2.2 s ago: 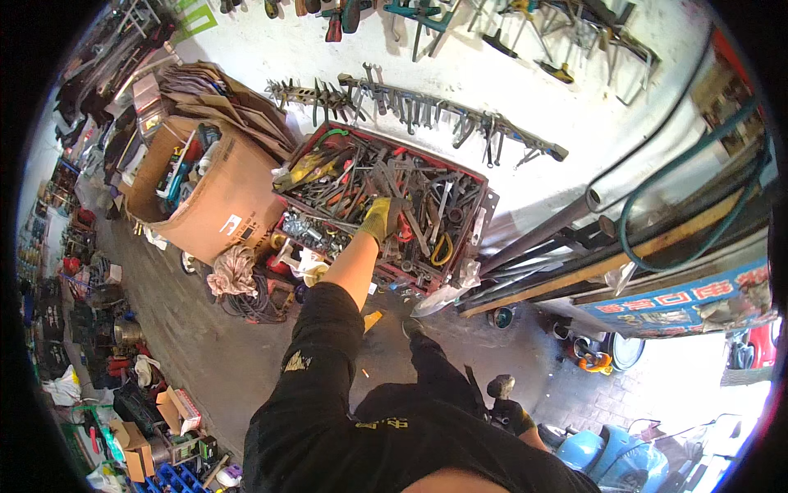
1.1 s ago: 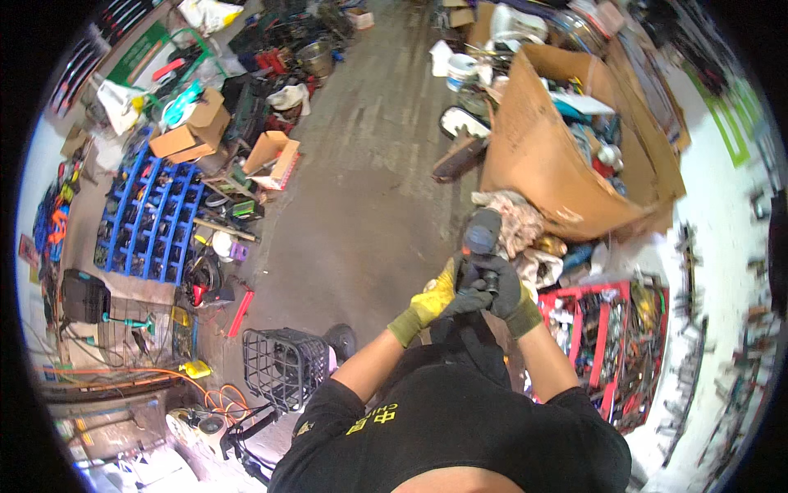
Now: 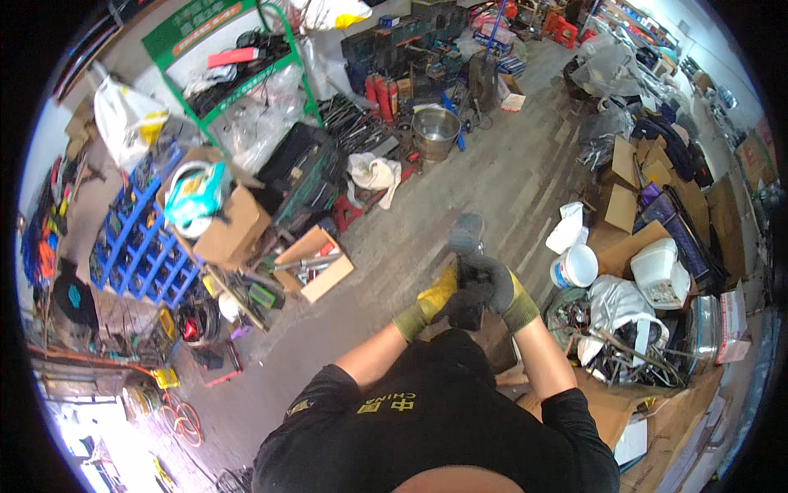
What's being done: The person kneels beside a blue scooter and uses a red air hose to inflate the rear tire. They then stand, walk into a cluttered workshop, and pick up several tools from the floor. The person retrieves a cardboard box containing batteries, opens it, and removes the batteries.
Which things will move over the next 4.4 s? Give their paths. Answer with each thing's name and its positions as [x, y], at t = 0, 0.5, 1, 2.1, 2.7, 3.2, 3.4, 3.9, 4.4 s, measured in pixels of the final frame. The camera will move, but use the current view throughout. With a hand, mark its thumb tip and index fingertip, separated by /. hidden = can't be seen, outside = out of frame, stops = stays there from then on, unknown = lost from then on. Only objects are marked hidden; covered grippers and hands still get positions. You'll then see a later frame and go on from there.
cordless impact wrench: [467, 265] [451, 140] [405, 110] [350, 141] hidden hidden hidden hidden hidden
left hand: [469, 286]/[466, 254] [450, 142]/[452, 143] [399, 113]/[398, 108] [394, 164]/[396, 166] [369, 127]/[373, 124] [359, 154]/[333, 166] [384, 215]/[357, 243] [396, 411]/[382, 412] outside
right hand: [468, 274]/[461, 260] [450, 144]/[443, 133] [406, 114]/[402, 114] [364, 134]/[359, 135] [368, 134]/[368, 141] [333, 137]/[333, 158] [327, 193]/[331, 220] [284, 336]/[297, 349] outside

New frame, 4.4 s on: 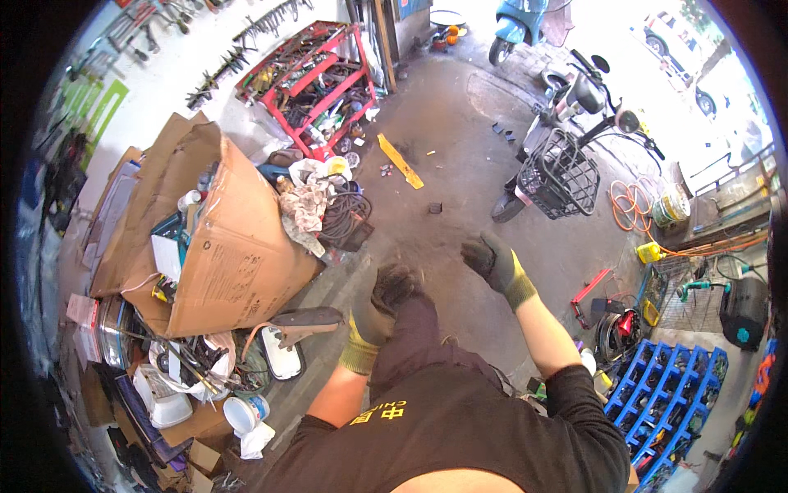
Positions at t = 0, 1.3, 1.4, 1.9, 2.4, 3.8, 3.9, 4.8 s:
small black rubber pad: [435, 208] [458, 147] [464, 128] [483, 113] [480, 110] [519, 41] [520, 37] [528, 57]
small black rubber pad: [497, 128] [497, 128] [497, 128] [497, 128] [497, 128] [518, 44] [519, 38] [529, 55]
small black rubber pad: [510, 136] [510, 136] [510, 136] [510, 136] [502, 134] [526, 31] [527, 29] [535, 49]
left hand: [370, 270]/[395, 263] [447, 144]/[441, 148] [462, 122]/[455, 124] [486, 105]/[490, 110] [484, 103]/[486, 111] [522, 37]/[527, 43] [523, 33]/[527, 40] [532, 52]/[534, 61]
right hand: [487, 234]/[471, 237] [464, 145]/[457, 151] [472, 125]/[465, 131] [512, 139]/[507, 144] [504, 140]/[504, 144] [530, 39]/[529, 43] [540, 44]/[538, 46] [543, 77]/[548, 81]

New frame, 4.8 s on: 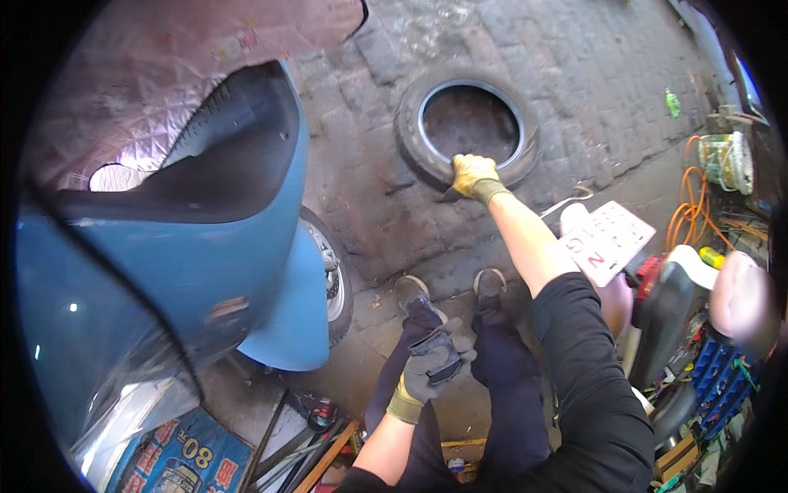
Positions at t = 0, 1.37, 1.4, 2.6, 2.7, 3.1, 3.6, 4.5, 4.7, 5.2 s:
small black rubber pad: [443, 360] outside outside outside outside outside outside outside outside outside
small black rubber pad: [437, 349] outside outside outside outside outside outside outside outside outside
small black rubber pad: [440, 352] outside outside outside outside outside outside outside outside outside
black scooter tire: [468, 128] outside outside [354, 443] [350, 465] [360, 461] [371, 456] stops
left hand: [439, 352]/[455, 323] outside outside outside outside outside outside outside outside outside
right hand: [451, 189]/[459, 167] outside outside [339, 480]/[346, 478] outside outside outside outside outside outside

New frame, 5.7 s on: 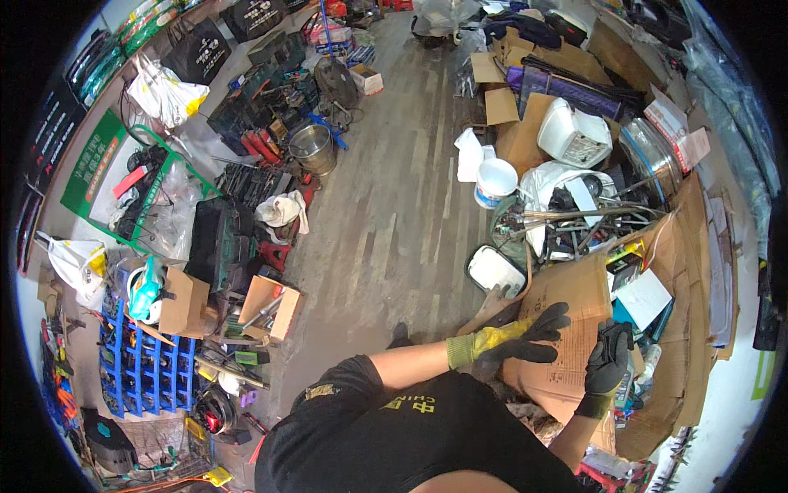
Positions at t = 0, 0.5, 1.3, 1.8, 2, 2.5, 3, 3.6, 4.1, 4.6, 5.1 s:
small black rubber pad: [612, 344] [572, 325] hidden hidden hidden hidden hidden hidden hidden hidden hidden
small black rubber pad: [612, 341] [573, 322] hidden hidden hidden hidden hidden hidden hidden hidden hidden
small black rubber pad: [613, 343] [574, 324] hidden hidden hidden hidden hidden hidden hidden hidden hidden
left hand: [533, 304]/[561, 307] [517, 294]/[542, 300] [515, 297]/[529, 304] [433, 174]/[452, 179] [412, 135]/[431, 140] [391, 84]/[402, 85] [370, 39]/[380, 41] [376, 21]/[384, 21] [352, 26]/[356, 28] [361, 47]/[358, 51] [369, 57]/[370, 60]
right hand: [610, 343]/[621, 324] [558, 329]/[574, 309] [608, 329]/[607, 324] [505, 230]/[498, 228] [497, 206]/[491, 207] [453, 112]/[447, 112] [397, 41]/[390, 44] [420, 39]/[419, 41] [363, 13]/[360, 18] [352, 39]/[354, 43] [357, 51]/[359, 54]

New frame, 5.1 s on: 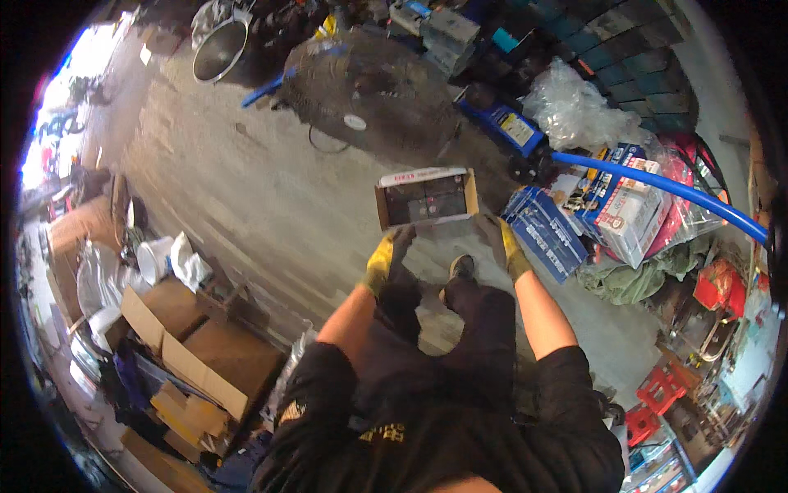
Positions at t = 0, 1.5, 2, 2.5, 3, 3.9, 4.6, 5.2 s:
left hand: [409, 229]/[413, 228] [409, 218]/[408, 200] [413, 227]/[413, 212] [407, 217]/[404, 202] [414, 227]/[406, 205] [411, 219]/[406, 201] [407, 222]/[402, 201] [387, 200]/[379, 199]
right hand: [478, 212]/[473, 213] [428, 225]/[426, 221] [430, 235]/[430, 230] [429, 231]/[426, 225] [420, 220]/[414, 205] [415, 215]/[411, 203] [455, 193]/[451, 177] [459, 184]/[465, 182]

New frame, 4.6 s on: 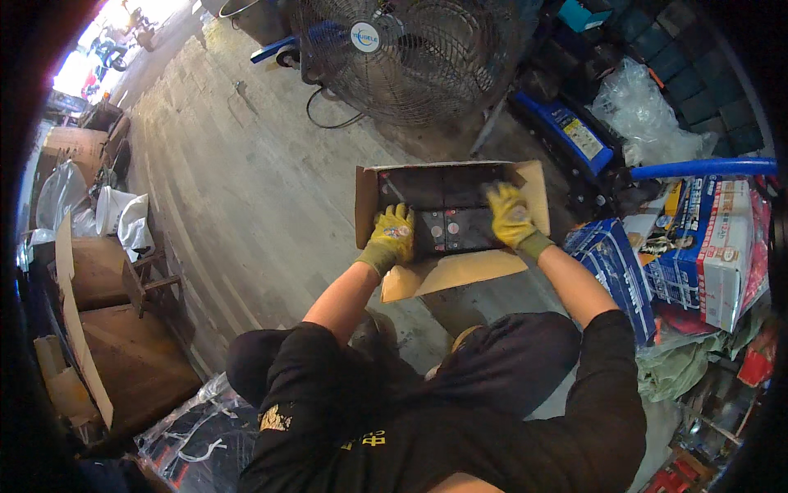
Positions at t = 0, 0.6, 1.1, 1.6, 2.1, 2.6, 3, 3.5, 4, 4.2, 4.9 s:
white and red cardboard battery box: [448, 222] [444, 223] [451, 222] [454, 225] [424, 226] [353, 199] [321, 198] [326, 194] [285, 213] [286, 214] [292, 231]
set of black batteries: [443, 212] [444, 213] [450, 212] [452, 215] [425, 215] [327, 212] hidden hidden hidden hidden hidden
left hand: [408, 242]/[408, 207] [385, 206]/[375, 208] [384, 207]/[381, 211] [383, 213]/[381, 211] [363, 219]/[363, 213] [337, 210]/[343, 182] [310, 203]/[312, 175] [313, 194]/[326, 173] [251, 206]/[248, 179] [236, 204]/[254, 190] [234, 233]/[259, 221]
right hand: [491, 211]/[487, 187] [493, 209]/[500, 212] [519, 210]/[519, 211] [522, 209]/[524, 210] [490, 219]/[497, 213] [322, 216]/[349, 204] [332, 169]/[332, 151] [326, 175]/[355, 138] [264, 200]/[271, 156] [253, 218]/[248, 188] [246, 239]/[250, 224]

